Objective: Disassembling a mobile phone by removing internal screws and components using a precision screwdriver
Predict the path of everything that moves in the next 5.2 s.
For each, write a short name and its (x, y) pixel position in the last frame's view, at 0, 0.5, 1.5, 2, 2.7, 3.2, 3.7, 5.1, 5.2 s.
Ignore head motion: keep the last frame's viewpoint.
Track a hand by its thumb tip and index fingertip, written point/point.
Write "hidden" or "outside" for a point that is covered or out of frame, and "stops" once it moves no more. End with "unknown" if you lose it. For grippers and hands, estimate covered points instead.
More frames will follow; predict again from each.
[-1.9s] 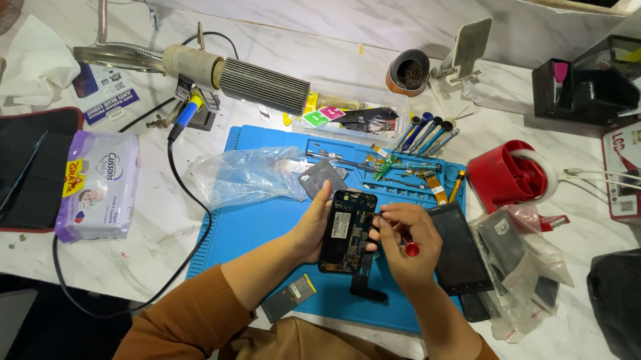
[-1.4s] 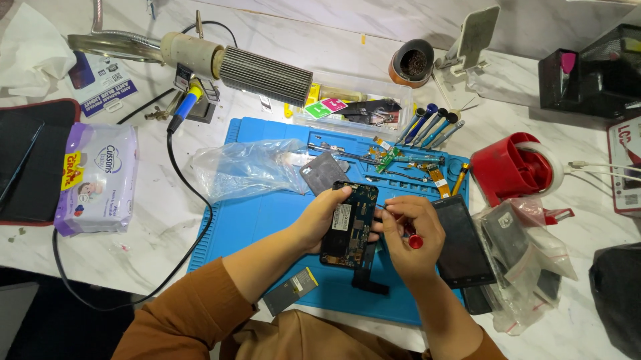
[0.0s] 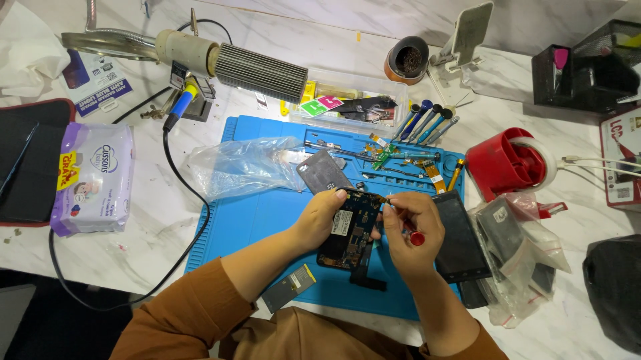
red precision screwdriver: (413, 234) (414, 238) (408, 230) (407, 225) (404, 227) (403, 231) (394, 233) (394, 246) (394, 247)
left hand: (348, 193)/(369, 210) (329, 196)/(373, 202) (336, 181)/(375, 193) (341, 182)/(379, 193) (345, 184)/(380, 193) (341, 185)/(377, 193) (339, 185)/(382, 196) (331, 193)/(378, 189) (332, 193)/(378, 190)
right hand: (389, 203)/(390, 200) (388, 204)/(392, 203) (384, 203)/(383, 199) (383, 199)/(382, 199) (380, 202)/(382, 201) (380, 204)/(381, 203) (371, 207)/(372, 204) (368, 215)/(371, 213) (366, 216)/(370, 213)

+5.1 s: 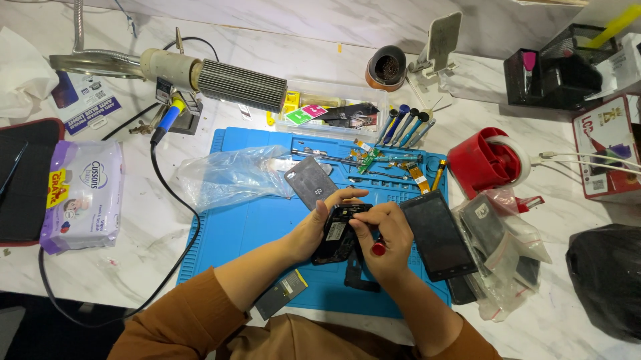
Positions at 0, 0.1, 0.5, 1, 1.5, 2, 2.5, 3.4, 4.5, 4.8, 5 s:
opened black smartphone: (340, 233) (339, 233) (338, 233) (340, 235) (341, 229) (341, 227) (340, 230) (340, 237) (337, 239) (331, 217) (319, 200)
red precision screwdriver: (379, 246) (379, 247) (374, 248) (373, 245) (405, 217) (405, 216) (391, 223) (377, 234) (374, 233) (383, 228) (368, 223)
left hand: (316, 198)/(362, 192) (317, 198)/(363, 193) (318, 198)/(363, 193) (321, 194)/(366, 195) (324, 186)/(362, 189) (321, 187)/(360, 190) (324, 188)/(359, 192) (344, 214)/(363, 198) (347, 203)/(361, 196) (329, 186)/(345, 176) (314, 175)/(327, 164)
right hand: (353, 217)/(355, 215) (351, 218)/(354, 216) (350, 218)/(352, 218) (351, 215)/(354, 213) (377, 197)/(378, 198) (374, 198)/(378, 197) (362, 203)/(366, 202) (354, 210)/(356, 208) (351, 212)/(351, 205) (362, 205)/(362, 200) (362, 211)/(354, 209)

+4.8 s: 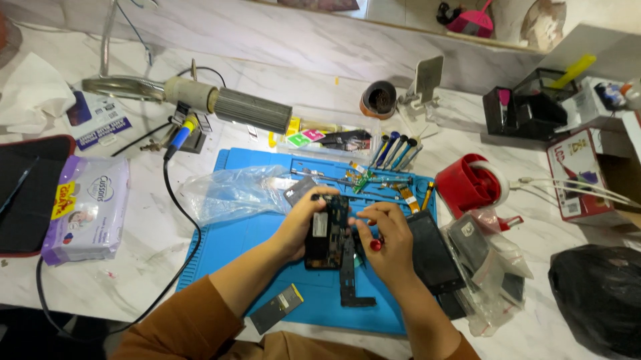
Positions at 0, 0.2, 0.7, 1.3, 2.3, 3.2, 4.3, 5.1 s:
opened black smartphone: (327, 232) (315, 216) (315, 215) (320, 222) (335, 253) (283, 187) (291, 192) (316, 218)
red precision screwdriver: (376, 242) (361, 238) (363, 237) hidden hidden (371, 262) stops
black plastic inner phone frame: (349, 272) (349, 272) (349, 272) (349, 272) (349, 272) (349, 272) (394, 232) (361, 242)
left hand: (326, 202)/(340, 194) (312, 192)/(324, 182) (307, 187)/(318, 177) (320, 197)/(332, 186) (338, 230)/(357, 218) (241, 171)/(261, 156) (265, 168)/(289, 154) (300, 179)/(335, 176)
right hand: (356, 220)/(356, 215) (356, 227)/(348, 225) (366, 239)/(358, 223) (383, 222)/(384, 209) (346, 230)/(346, 226) (354, 233)/(362, 220) (409, 222)/(413, 220) (383, 218)/(381, 215)

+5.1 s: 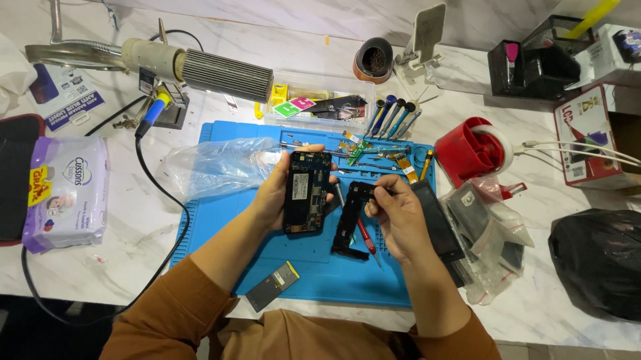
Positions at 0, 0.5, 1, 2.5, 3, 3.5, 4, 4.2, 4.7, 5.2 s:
opened black smartphone: (306, 192) (309, 198) (319, 206) (333, 210) (334, 208) (342, 214) stops
black plastic inner phone frame: (352, 219) (352, 217) (349, 218) (343, 207) (346, 209) (349, 213) stops
left hand: (287, 151)/(326, 147) (290, 156)/(332, 155) (313, 171)/(341, 164) (314, 175)/(341, 163) (314, 178)/(338, 164) (328, 207)/(341, 176) stops
right hand: (378, 190)/(375, 187) (375, 188)/(383, 192) (357, 198)/(372, 202) (355, 198)/(359, 194) stops

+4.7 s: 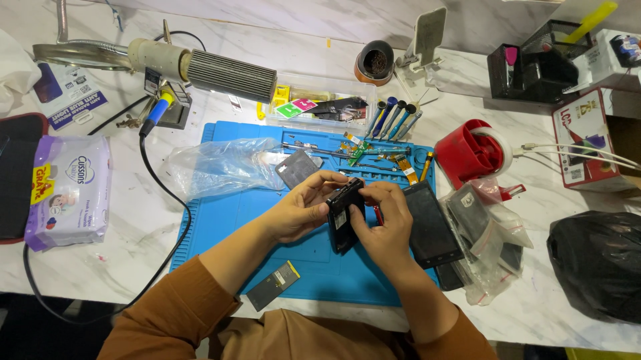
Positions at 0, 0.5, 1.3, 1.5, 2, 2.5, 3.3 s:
left hand: (330, 207)/(344, 181) (332, 207)/(346, 180) (336, 204)/(354, 176) (337, 203)/(354, 177) (330, 191)/(352, 180) (324, 181)/(349, 176) (323, 180)/(349, 180)
right hand: (353, 201)/(362, 191) (352, 202)/(361, 193) (351, 202)/(360, 194) (350, 203)/(363, 196) (368, 191)/(366, 188) (365, 189)/(362, 186) (363, 191)/(364, 186)

